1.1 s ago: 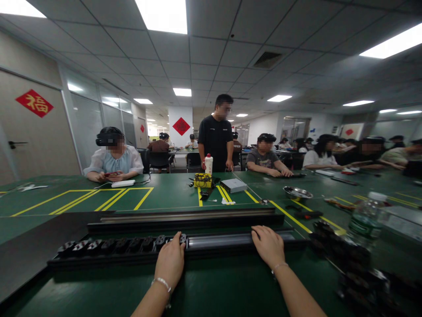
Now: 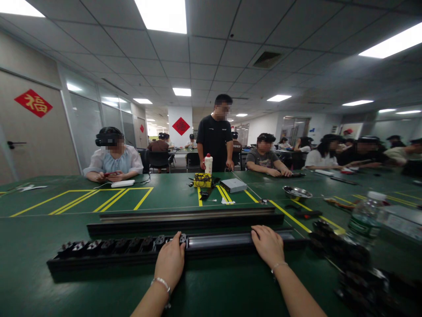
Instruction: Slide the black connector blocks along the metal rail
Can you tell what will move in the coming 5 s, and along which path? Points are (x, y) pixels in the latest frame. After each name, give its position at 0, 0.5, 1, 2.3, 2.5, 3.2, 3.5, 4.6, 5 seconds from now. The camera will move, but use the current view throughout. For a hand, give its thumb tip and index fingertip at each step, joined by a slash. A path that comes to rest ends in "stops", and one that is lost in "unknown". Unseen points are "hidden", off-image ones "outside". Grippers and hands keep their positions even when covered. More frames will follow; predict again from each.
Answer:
left hand: (180, 243)/(179, 234) (181, 243)/(180, 234) (181, 244)/(180, 234) (181, 243)/(180, 234) (181, 243)/(180, 234) (182, 243)/(180, 234) (181, 243)/(180, 233) (190, 249)/(189, 231) (192, 252)/(192, 237)

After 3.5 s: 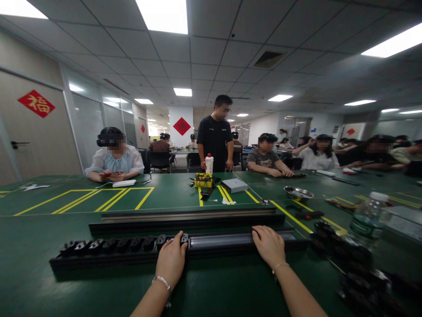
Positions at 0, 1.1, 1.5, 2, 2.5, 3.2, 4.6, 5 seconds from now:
left hand: (182, 243)/(181, 233) (191, 249)/(189, 231) (193, 252)/(192, 237) stops

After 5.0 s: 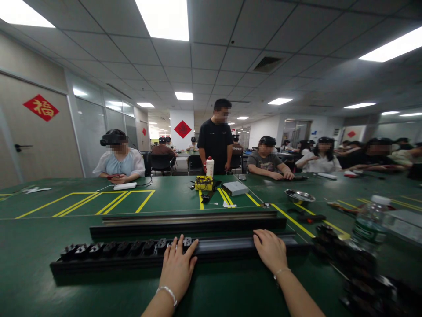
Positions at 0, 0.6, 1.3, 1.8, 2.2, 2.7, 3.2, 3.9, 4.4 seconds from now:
left hand: (192, 257)/(195, 240) (191, 255)/(185, 236) stops

